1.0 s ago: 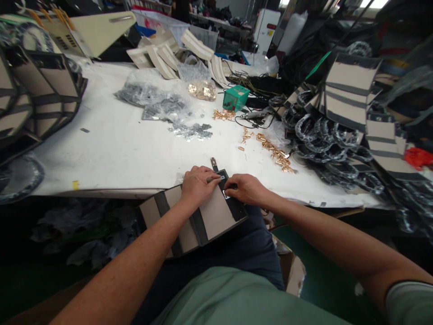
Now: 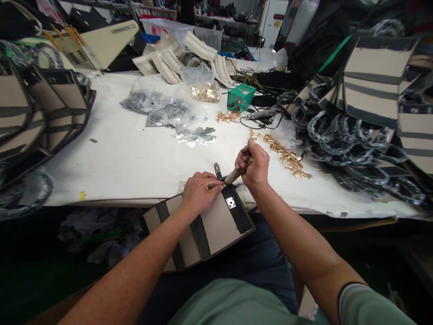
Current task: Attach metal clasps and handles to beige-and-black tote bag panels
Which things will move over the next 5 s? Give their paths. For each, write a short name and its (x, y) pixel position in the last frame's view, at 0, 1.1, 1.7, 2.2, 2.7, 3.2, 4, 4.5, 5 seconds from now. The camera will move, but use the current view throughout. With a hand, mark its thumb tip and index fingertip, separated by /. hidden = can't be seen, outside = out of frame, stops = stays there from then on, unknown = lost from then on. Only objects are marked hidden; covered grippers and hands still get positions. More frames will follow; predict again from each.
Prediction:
metal hand tool with dark tip: (239, 171) (234, 169) (227, 166) (230, 167) (222, 172) (234, 168) (231, 169) (230, 166) (221, 173)
left hand: (221, 186)/(223, 184) (219, 183)/(214, 186) stops
right hand: (250, 140)/(245, 153) (222, 158)/(225, 175) (223, 149)/(230, 170) (218, 156)/(226, 175) (209, 164)/(221, 180) (218, 159)/(225, 178) (224, 155)/(231, 171) (214, 164)/(224, 176) (209, 171)/(220, 182)

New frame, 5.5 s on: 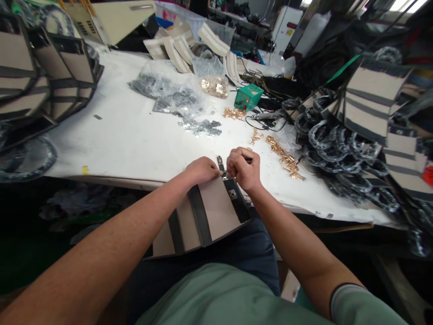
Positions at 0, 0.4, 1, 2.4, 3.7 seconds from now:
metal hand tool with dark tip: (242, 162) (241, 163) (241, 162) (253, 181) (248, 179)
left hand: (221, 173)/(215, 177) (224, 182)/(221, 171) (231, 233)/(239, 201) (227, 234)/(237, 200) (225, 233)/(236, 200)
right hand: (229, 155)/(235, 168) (228, 158)/(233, 170) (229, 156)/(235, 168) (269, 163)/(267, 174) (237, 168)/(242, 185)

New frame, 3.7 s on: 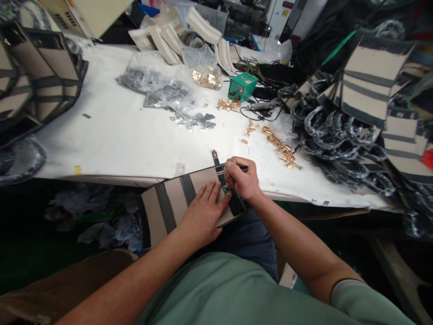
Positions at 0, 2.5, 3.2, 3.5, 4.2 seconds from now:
beige-and-black tote bag panel: (192, 206) (345, 243) (248, 211) (248, 211) (261, 205)
metal hand tool with dark tip: (238, 172) (428, 130) (228, 163) (230, 161) (243, 183)
square silver clasp backing plate: (226, 190) (320, 235) (220, 193) (221, 189) (224, 188)
left hand: (220, 226)/(230, 194) (278, 259)/(279, 229) (219, 199)/(220, 197) (223, 194)/(222, 194) (227, 193)/(225, 193)

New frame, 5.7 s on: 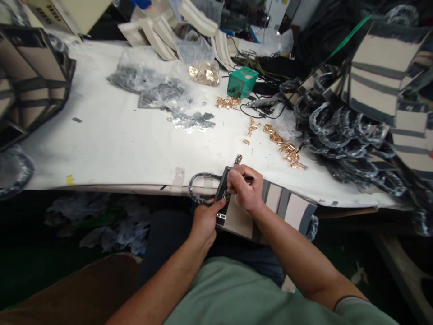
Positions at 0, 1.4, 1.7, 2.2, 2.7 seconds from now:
metal hand tool with dark tip: (244, 181) hidden (272, 187) stops
left hand: (230, 196)/(228, 196) (228, 189)/(229, 170) stops
right hand: (231, 171)/(237, 185) (241, 175)/(239, 177) (240, 182)/(238, 181) (237, 184)/(235, 176) (239, 181)/(238, 176)

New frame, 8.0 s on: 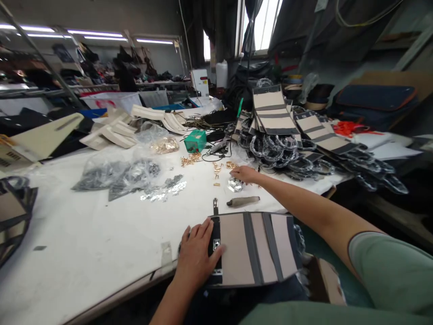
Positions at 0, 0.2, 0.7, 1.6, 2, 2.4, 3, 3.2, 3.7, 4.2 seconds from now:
beige-and-black tote bag panel: (252, 248) (252, 248) (252, 248) (252, 248) (252, 248) (252, 248) (252, 248) (252, 248) (257, 254) (262, 256)
metal hand tool with dark tip: (244, 201) (244, 201) (244, 201) (244, 201) (244, 201) (244, 201) (240, 203) (237, 201) (232, 207) (230, 207)
small narrow silver backing plate: hidden hidden (236, 174) (215, 219) (215, 221) stops
left hand: (220, 245)/(214, 223) (221, 245)/(214, 223) (221, 244)/(215, 223) (223, 246)/(215, 223) (223, 246)/(215, 222) (219, 236)/(218, 222) (217, 222)/(219, 222) stops
right hand: (232, 176)/(231, 177) (234, 174)/(235, 177) (237, 176)/(238, 174) (218, 221)/(216, 220) (218, 222)/(218, 223) (221, 225)/(219, 224) (234, 206)/(231, 201) (237, 204)/(235, 198) (229, 190)/(233, 200) (226, 197)/(230, 208)

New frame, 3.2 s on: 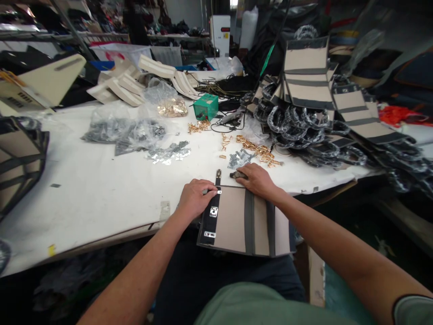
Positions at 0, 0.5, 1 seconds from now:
beige-and-black tote bag panel: (246, 221) (250, 227) (254, 229)
metal hand tool with dark tip: (240, 175) (235, 178) (232, 179)
right hand: (240, 179)/(238, 172) (234, 159)/(236, 172) (230, 167)/(231, 179)

